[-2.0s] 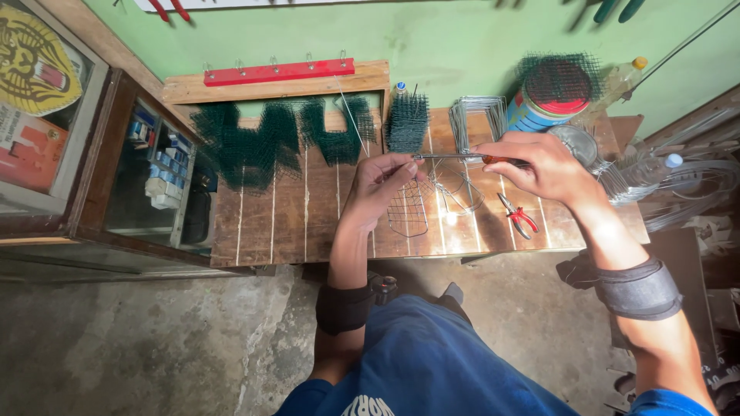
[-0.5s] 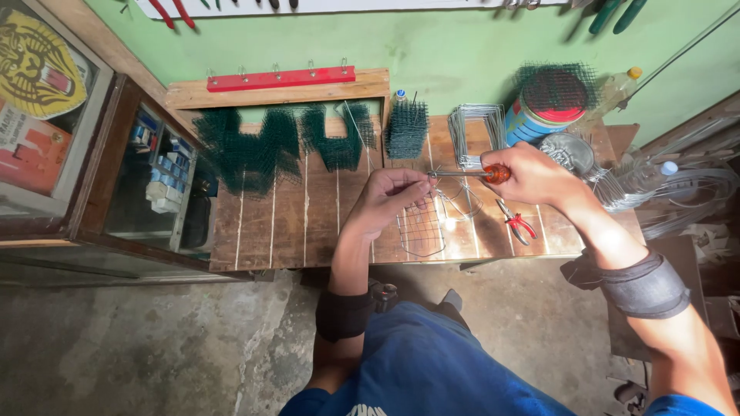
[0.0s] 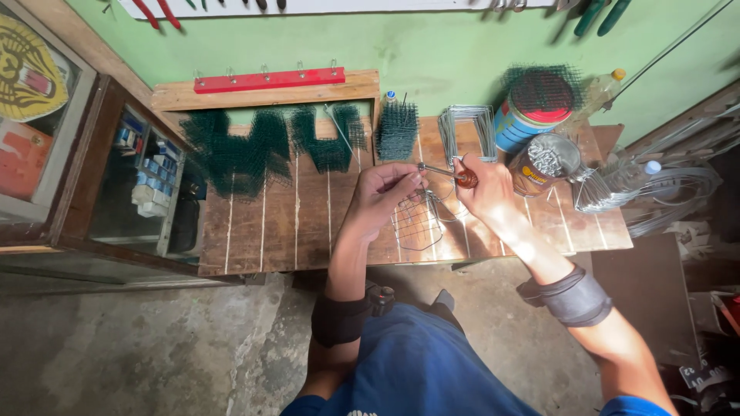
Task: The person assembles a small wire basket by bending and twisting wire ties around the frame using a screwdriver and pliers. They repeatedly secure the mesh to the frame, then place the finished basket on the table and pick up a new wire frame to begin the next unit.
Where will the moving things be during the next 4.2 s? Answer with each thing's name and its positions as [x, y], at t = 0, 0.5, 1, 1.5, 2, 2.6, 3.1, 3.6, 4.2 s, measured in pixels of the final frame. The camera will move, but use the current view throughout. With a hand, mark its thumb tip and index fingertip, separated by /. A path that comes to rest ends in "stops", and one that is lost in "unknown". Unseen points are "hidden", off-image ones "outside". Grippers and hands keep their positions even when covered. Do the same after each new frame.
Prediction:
wire frame with mesh panel: [416, 217] [423, 214] [404, 185] [445, 180] [467, 183] [472, 175] [478, 177] [494, 168] [511, 186]
orange and black screwdriver: [459, 177] [460, 173] [498, 157] [533, 152] [548, 158] [486, 210] [491, 215] stops
red-handled pliers: [513, 221] [513, 221] [513, 221] [513, 221] [513, 221] [513, 221] [510, 211] [508, 211] [577, 163]
left hand: [416, 177]/[422, 172] [422, 180]/[429, 173] [413, 159]/[407, 138] [429, 169]/[418, 158] [451, 176]/[452, 163] [462, 177]/[450, 152] [471, 178]/[453, 150] [489, 171]/[472, 140] [518, 178]/[512, 145]
right hand: [454, 166]/[468, 176] [456, 169]/[472, 173] [452, 165]/[470, 173] [483, 160]/[499, 166] [510, 163]/[517, 172] [469, 223]/[478, 218] [493, 217]/[502, 205] [496, 221]/[504, 209] [544, 176]/[540, 148]

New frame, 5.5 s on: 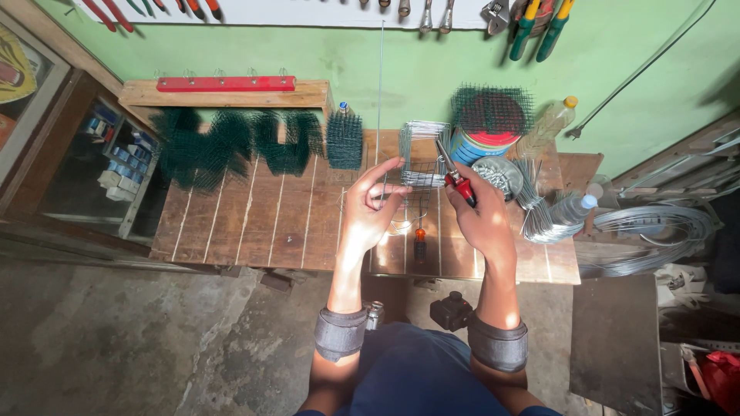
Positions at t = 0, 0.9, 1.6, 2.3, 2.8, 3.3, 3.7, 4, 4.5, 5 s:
wire frame with mesh panel: [402, 203] [404, 204] [400, 201] [406, 199] [393, 201] [401, 202] [405, 204] [394, 201] [380, 198] [371, 190]
red-handled pliers: [456, 178] [454, 182] [473, 171] [469, 174] [454, 171] [456, 171] [463, 172] [469, 175] [461, 231] [446, 220]
left hand: [401, 194]/[398, 159] [405, 185]/[391, 150] [397, 189]/[376, 150] [398, 192]/[383, 159] [376, 178]/[379, 169] [393, 181]/[386, 170] [398, 197]/[388, 164] [381, 192]/[369, 162] [362, 191]/[336, 162] [343, 181]/[323, 157]
right hand: [451, 190]/[455, 164] [440, 188]/[447, 178] [456, 174]/[460, 165] [443, 174]/[459, 168] [432, 171]/[446, 165] [422, 180]/[445, 164] [435, 174]/[452, 160] [470, 170]/[467, 162] [451, 232]/[464, 228] [437, 229]/[452, 213]

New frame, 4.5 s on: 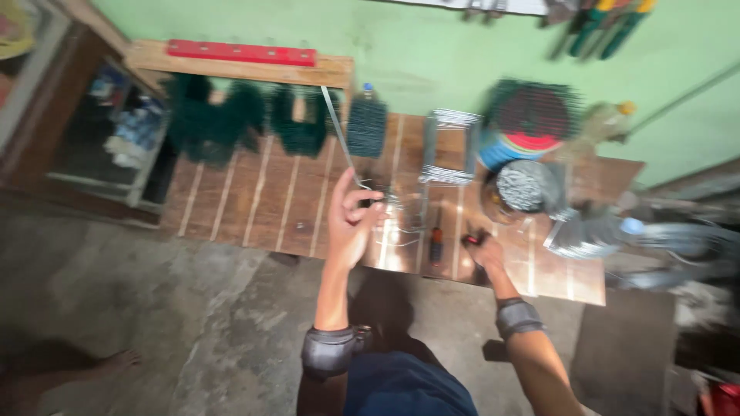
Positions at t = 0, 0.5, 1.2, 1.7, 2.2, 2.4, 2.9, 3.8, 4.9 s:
wire frame with mesh panel: [395, 215] [387, 205] [390, 212] [401, 226] [412, 232] [412, 233] [414, 234] [413, 234] [409, 240]
orange and black screwdriver: [437, 232] [437, 232] [448, 217] [540, 177] [503, 191] [501, 191] [492, 195] [480, 195] [470, 199]
red-handled pliers: [474, 240] [460, 227] [468, 250] [483, 291] stops
left hand: [377, 207]/[350, 171] [356, 192]/[336, 163] [362, 195]/[337, 161] [384, 206]/[365, 164] [405, 209]/[389, 166] [406, 209]/[389, 166] [406, 209]/[393, 167] [399, 213]/[387, 167] [393, 204]/[387, 183]
right hand: [463, 238]/[477, 235] [449, 234]/[466, 219] [450, 225]/[458, 224] [593, 192]/[602, 181] [561, 200]/[567, 182] [557, 200]/[563, 184] [532, 203]/[557, 188] [496, 210]/[522, 186] [491, 215]/[504, 191]

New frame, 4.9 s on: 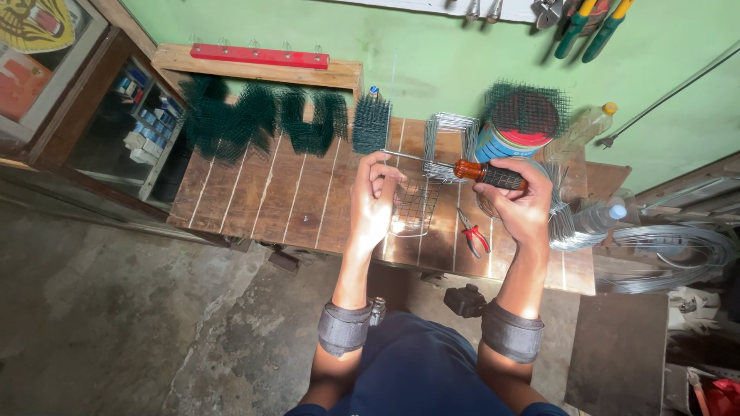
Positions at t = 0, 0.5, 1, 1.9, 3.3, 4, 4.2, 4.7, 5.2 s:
wire frame with mesh panel: [407, 208] [405, 212] [404, 214] [402, 222] [383, 233] [343, 216] [331, 208] [288, 207] [267, 203]
orange and black screwdriver: [462, 169] [460, 171] [456, 174] [460, 195] [455, 215] [405, 205] [387, 199] [333, 195] [313, 193]
left hand: [393, 174]/[388, 155] [386, 171]/[387, 159] [382, 165]/[388, 164] [387, 168]/[394, 171] [376, 177]/[382, 181] [330, 167]/[341, 171] [308, 160]/[322, 163] [268, 157]/[279, 156] [250, 153]/[261, 155]
right hand: [482, 187]/[493, 164] [477, 189]/[487, 166] [473, 192]/[485, 169] [472, 214]/[460, 178] [481, 222]/[457, 207] [424, 218]/[408, 199] [402, 210]/[390, 189] [341, 212]/[335, 181] [321, 209]/[317, 183]

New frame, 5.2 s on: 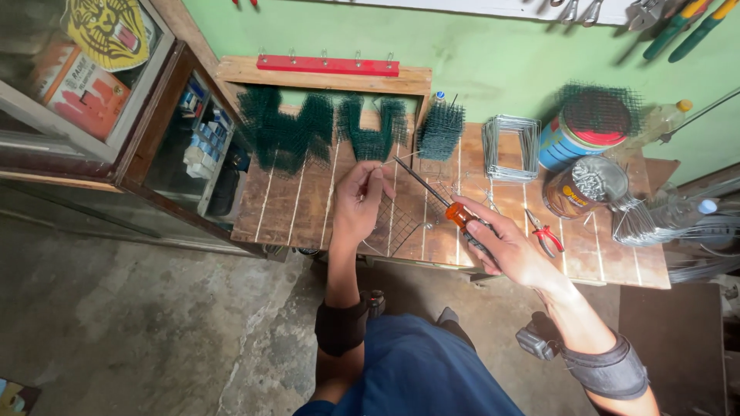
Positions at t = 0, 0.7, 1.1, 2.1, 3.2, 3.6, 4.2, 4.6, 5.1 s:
wire frame with mesh panel: [395, 222] [386, 228] [384, 236] [433, 201] [438, 200] [403, 229] [378, 210] [384, 218] [389, 220]
orange and black screwdriver: [454, 211] [449, 217] [458, 216] [473, 173] [510, 163] [501, 163] [489, 217] stops
left hand: [379, 171]/[388, 172] [377, 173]/[387, 173] [387, 178]/[393, 178] [409, 186]/[418, 192] [434, 188]/[436, 167] [442, 192]/[443, 180] [421, 170]/[422, 159] [425, 171]/[426, 159] [431, 175]/[431, 165]
right hand: [470, 228]/[453, 200] [455, 240]/[453, 204] [495, 253]/[449, 213] [450, 195]/[457, 181] [461, 181]/[481, 173] [458, 187]/[476, 179] [486, 238]/[500, 211] stops

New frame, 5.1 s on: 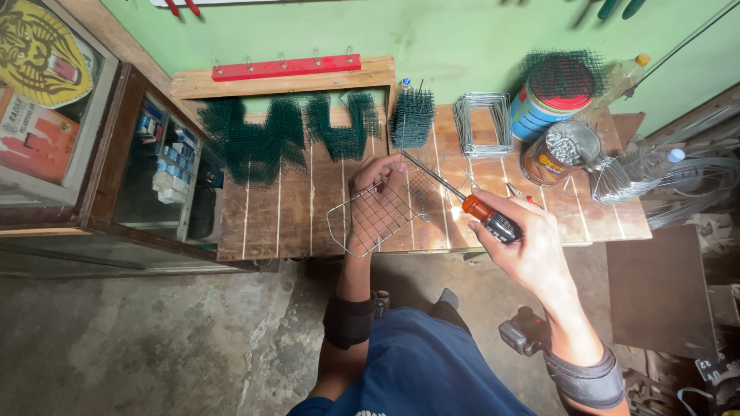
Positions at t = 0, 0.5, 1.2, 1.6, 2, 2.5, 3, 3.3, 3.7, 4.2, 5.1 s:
wire frame with mesh panel: [369, 218] [370, 220] [368, 220] [363, 223] [361, 229] [369, 223] [369, 210] [364, 209] [362, 212] [359, 221] [349, 223]
orange and black screwdriver: [469, 203] [469, 204] [451, 195] [451, 199] [449, 211] [451, 215] [450, 209] [447, 209] [442, 215] [440, 222] [434, 223]
left hand: [403, 166]/[401, 155] [404, 168]/[402, 159] [393, 166]/[393, 160] [389, 166]/[388, 159] [387, 166]/[387, 157] [400, 162]/[398, 156] [398, 155]/[395, 150] [392, 148]/[389, 144] [392, 151]/[389, 148] [391, 159]/[388, 154] [381, 163]/[381, 151]
right hand: [472, 224]/[478, 191] [472, 224]/[476, 191] [459, 222]/[449, 192] [456, 223]/[445, 189] [457, 225]/[440, 197] [470, 220]/[445, 197] [468, 218]/[445, 190] [466, 217]/[443, 190] [462, 223]/[439, 197] [458, 229]/[436, 201] [450, 234]/[429, 204]

